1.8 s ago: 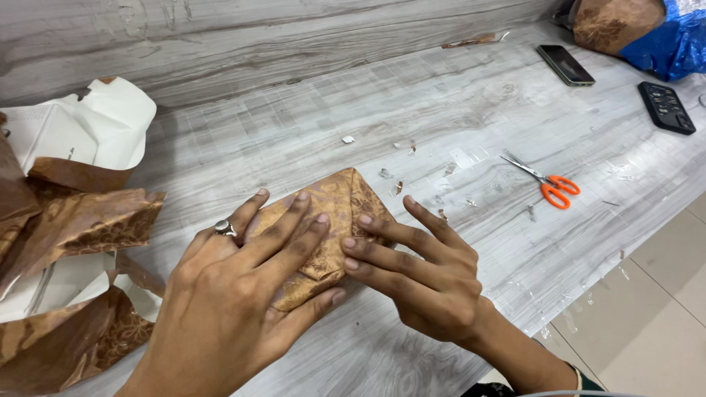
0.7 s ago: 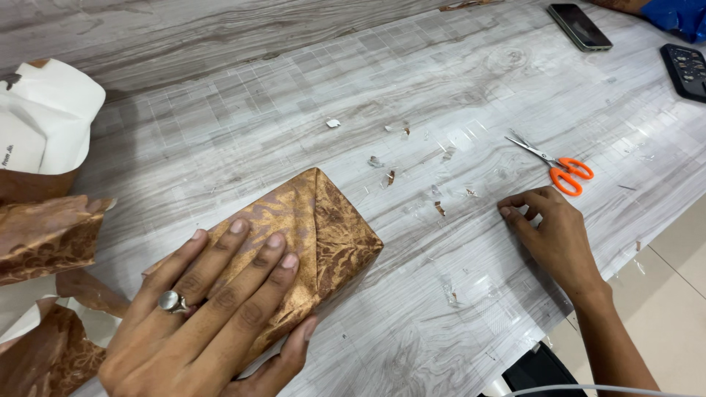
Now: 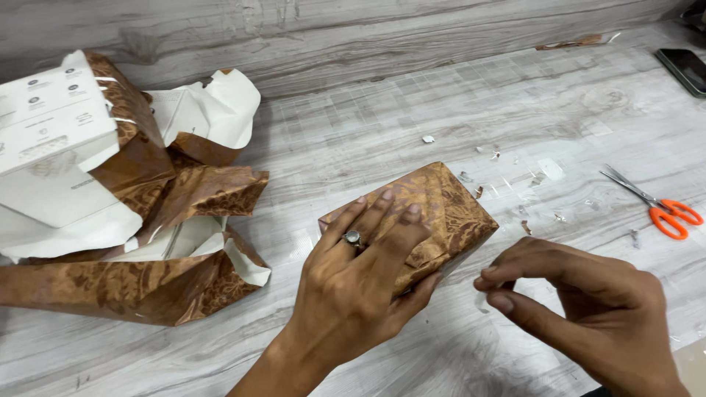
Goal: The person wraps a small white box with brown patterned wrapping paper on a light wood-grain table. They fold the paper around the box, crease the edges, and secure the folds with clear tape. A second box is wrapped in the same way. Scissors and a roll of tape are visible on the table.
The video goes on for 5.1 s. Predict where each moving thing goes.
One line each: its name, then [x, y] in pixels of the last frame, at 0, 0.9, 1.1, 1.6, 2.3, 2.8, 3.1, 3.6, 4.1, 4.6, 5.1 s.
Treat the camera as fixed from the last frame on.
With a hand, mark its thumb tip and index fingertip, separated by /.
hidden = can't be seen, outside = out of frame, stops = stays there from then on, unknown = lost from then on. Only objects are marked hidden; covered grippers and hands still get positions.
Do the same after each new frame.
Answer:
small piece of clear tape: [482, 298] [444, 267] [444, 266] [438, 259] [443, 263] [438, 271] [438, 270] [438, 268] [431, 268] [422, 264] [420, 263]
left hand: [436, 274]/[420, 223] [434, 275]/[409, 227] [436, 274]/[409, 224] [440, 278]/[408, 225] [435, 272]/[426, 244] [440, 278]/[421, 235] [438, 274]/[436, 250] [433, 274]/[414, 248] [443, 277]/[417, 247] [439, 274]/[408, 241] [438, 272]/[404, 248]
right hand: [500, 303]/[494, 273] [475, 268]/[472, 252] [467, 273]/[465, 238] [482, 261]/[471, 225] [506, 283]/[490, 255] [502, 284]/[487, 260] [498, 283]/[483, 261] [482, 260]/[464, 264] [464, 283]/[478, 239] [446, 277]/[447, 258] [445, 289]/[444, 263]

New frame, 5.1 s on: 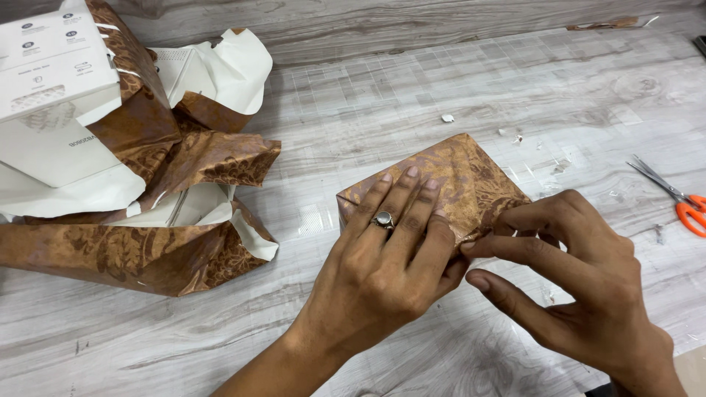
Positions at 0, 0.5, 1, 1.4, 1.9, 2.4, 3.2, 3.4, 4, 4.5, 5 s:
box wrapped in brown patterned paper: [434, 200] [436, 199] [431, 199] [433, 198] [433, 199] [430, 197] [431, 197] [431, 199] [433, 199] [414, 210] [403, 227]
small piece of clear tape: [459, 241] [462, 237] [458, 236] [457, 231] [457, 231] [457, 231] [457, 231] [457, 231] [457, 231] [425, 213] [415, 201]
left hand: [468, 253]/[433, 226] [487, 311]/[432, 229] [486, 302]/[427, 223] [466, 252]/[435, 221] [461, 257]/[442, 209] [458, 263]/[437, 203] [484, 290]/[436, 221] [476, 252]/[439, 217] [451, 255]/[437, 222] [390, 295]/[319, 187] [328, 255]/[337, 194]
right hand: [473, 272]/[477, 244] [482, 330]/[465, 252] [482, 306]/[462, 253] [503, 269]/[494, 253] [481, 257]/[481, 243] [476, 250]/[460, 248] [474, 252]/[464, 249] [467, 254]/[476, 251] [487, 235]/[529, 241] [480, 223]/[499, 180] [475, 210]/[462, 187]

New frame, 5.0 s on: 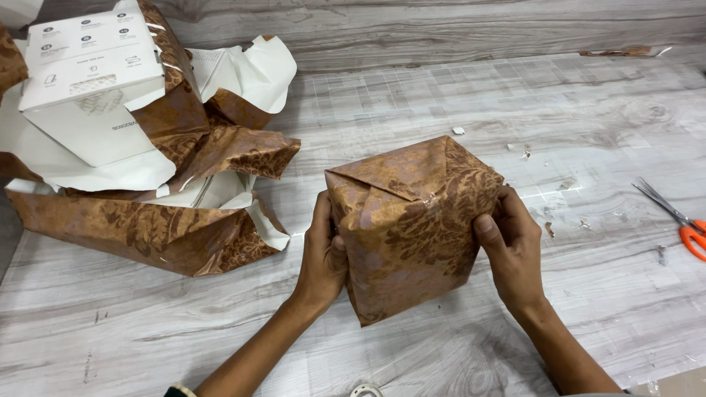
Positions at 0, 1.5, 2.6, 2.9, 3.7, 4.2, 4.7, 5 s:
box wrapped in brown patterned paper: [413, 226] [388, 213] [377, 214] [374, 180] [377, 61] stops
left hand: [343, 243]/[352, 193] [354, 255]/[325, 225] [274, 193]/[284, 177] [297, 197]/[275, 177] [331, 198]/[345, 191] [322, 206]/[341, 184] [260, 134]/[253, 124] [120, 133]/[71, 88]
right hand: [482, 214]/[471, 194] [440, 226]/[434, 195] [411, 304]/[389, 227] [391, 238]/[372, 165] [366, 106]/[371, 44] [346, 160]/[349, 89] [282, 214]/[274, 189] [165, 207]/[139, 157]

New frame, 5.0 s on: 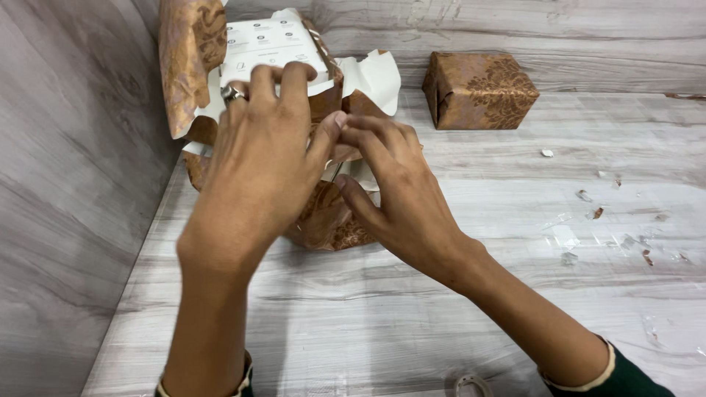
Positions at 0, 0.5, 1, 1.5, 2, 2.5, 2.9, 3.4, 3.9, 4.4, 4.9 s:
white box with printed icons: [269, 52] [269, 52] [269, 52] [271, 75] [281, 78] [284, 77] [289, 81] [285, 80] [286, 82] [404, 85] [613, 177]
brown patterned wrapping paper sheet with white underside: [215, 72] [215, 86] [223, 86] [229, 75] [236, 80] [241, 86] [241, 92] [240, 92] [256, 111] [321, 102] [462, 207]
left hand: [334, 115]/[299, 77] [243, 106]/[155, 20] [200, 89]/[162, 42] [201, 65]/[199, 29] [208, 76]/[184, 43] [216, 87]/[181, 48] [217, 90]/[186, 53] [235, 73]/[170, 58] [204, 62]/[184, 45] [272, 48]/[283, 37] [415, 220]/[367, 192]
right hand: [342, 181]/[339, 136] [238, 132]/[251, 50] [220, 112]/[302, 58] [234, 120]/[293, 24] [241, 122]/[294, 66] [240, 130]/[303, 59] [256, 137]/[315, 55] [242, 118]/[312, 59] [265, 78]/[336, 36] [417, 78]/[499, 20] [634, 182]/outside

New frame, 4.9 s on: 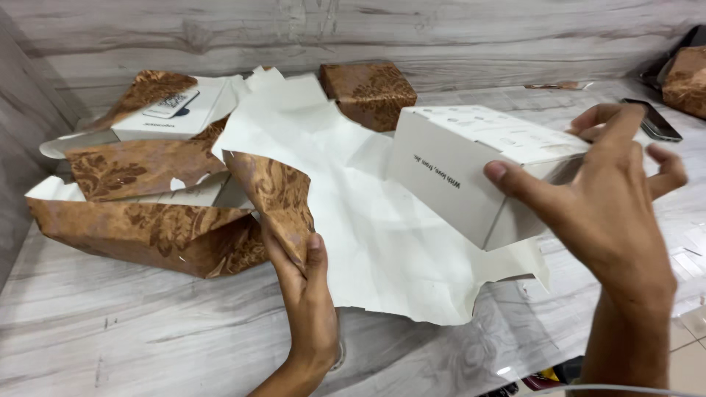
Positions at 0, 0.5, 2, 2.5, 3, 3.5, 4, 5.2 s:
white box with printed icons: [485, 169] [450, 228] [400, 208] [392, 204] [385, 202] [372, 208] [376, 203] [386, 202]
brown patterned wrapping paper sheet with white underside: [359, 215] [386, 239] [414, 222] [403, 216] [404, 214] [401, 207] [419, 202] [445, 217]
left hand: [312, 236]/[267, 213] [333, 279]/[266, 238] [292, 226]/[305, 231] [297, 247]/[310, 241] [303, 248]/[315, 248] [272, 225]/[310, 222] [348, 202]/[313, 180] [401, 210]/[354, 168]
right hand: [496, 173]/[589, 130] [422, 252]/[507, 203] [379, 276]/[416, 215] [423, 261]/[447, 185] [419, 258]/[434, 202] [420, 250]/[433, 209] [417, 255]/[428, 213] [419, 265]/[426, 223]

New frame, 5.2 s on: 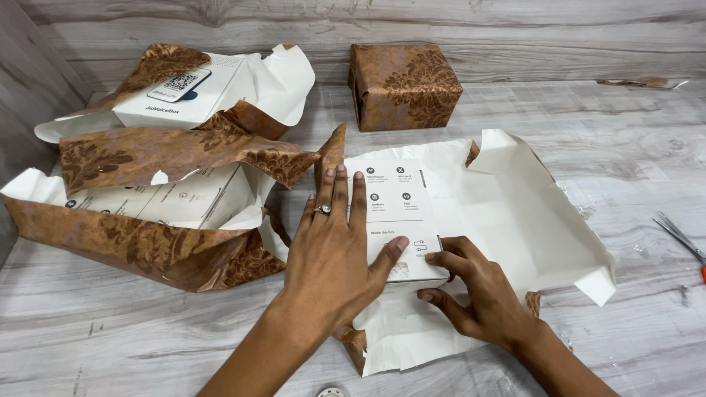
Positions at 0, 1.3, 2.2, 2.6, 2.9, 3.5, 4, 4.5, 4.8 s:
white box with printed icons: [388, 221] [392, 225] [382, 223] [385, 230] [388, 233] [383, 228] stops
left hand: [404, 235]/[353, 176] [430, 250]/[400, 188] [373, 237]/[354, 167] [350, 235]/[338, 178] [353, 236]/[331, 175] [349, 238]/[329, 177] [297, 221]/[293, 167] [359, 235]/[323, 174] [361, 234]/[323, 169]
right hand: [421, 296]/[435, 251] [415, 303]/[435, 214] [419, 290]/[430, 225] [428, 296]/[436, 235] [429, 298]/[436, 240] [427, 291]/[434, 234] stops

